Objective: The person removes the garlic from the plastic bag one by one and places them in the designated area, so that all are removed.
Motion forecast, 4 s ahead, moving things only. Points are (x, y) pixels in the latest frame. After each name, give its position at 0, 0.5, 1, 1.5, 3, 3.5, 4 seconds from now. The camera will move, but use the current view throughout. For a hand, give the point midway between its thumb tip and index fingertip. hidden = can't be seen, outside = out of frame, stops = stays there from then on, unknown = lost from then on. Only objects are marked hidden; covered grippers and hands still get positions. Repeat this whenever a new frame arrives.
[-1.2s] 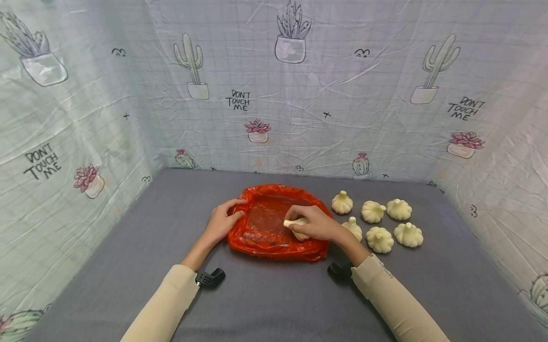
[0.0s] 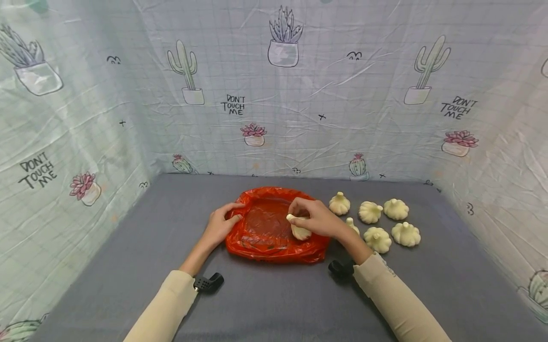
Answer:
white garlic bulb: (300, 228) (303, 221) (331, 205) (352, 224) (362, 268) (361, 280) (365, 276)
right hand: (287, 219) (294, 209) (325, 193) (344, 210) (354, 262) (355, 270) (353, 265)

